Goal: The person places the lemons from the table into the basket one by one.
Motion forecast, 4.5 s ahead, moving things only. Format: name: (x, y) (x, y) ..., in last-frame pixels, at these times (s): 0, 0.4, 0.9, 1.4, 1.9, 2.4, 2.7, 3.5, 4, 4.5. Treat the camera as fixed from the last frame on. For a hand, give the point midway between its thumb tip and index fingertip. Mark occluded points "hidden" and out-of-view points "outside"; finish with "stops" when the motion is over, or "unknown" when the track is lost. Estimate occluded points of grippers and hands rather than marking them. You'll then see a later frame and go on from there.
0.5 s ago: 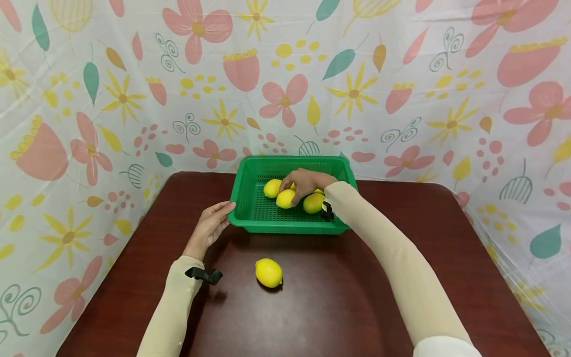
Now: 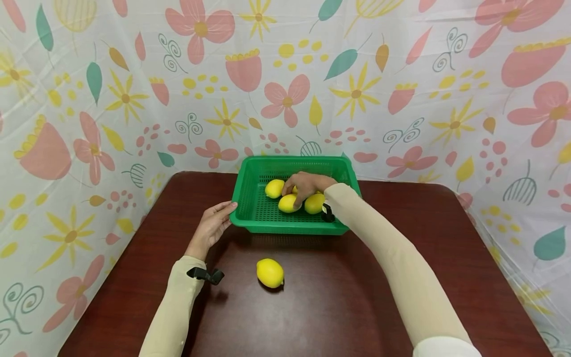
yellow lemon: (270, 273) (270, 273) (270, 273) (270, 273) (270, 273) (270, 272) (270, 271) (271, 269) (274, 256) (277, 227)
right hand: (296, 201) (295, 191) (296, 192) (290, 225) (283, 261) (275, 273) (274, 273) (276, 270) (279, 257) (281, 229)

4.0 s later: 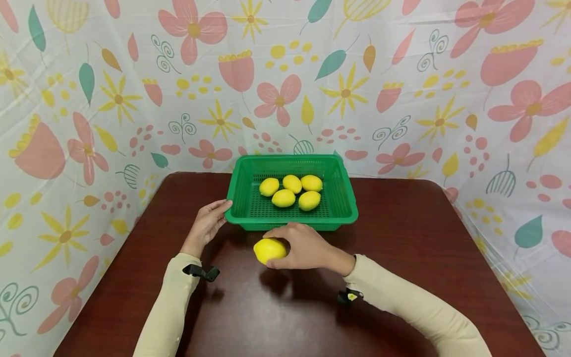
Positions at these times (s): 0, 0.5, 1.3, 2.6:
yellow lemon: (269, 252) (271, 223) (267, 195) (258, 200)
right hand: (274, 252) (275, 224) (272, 195) (265, 200)

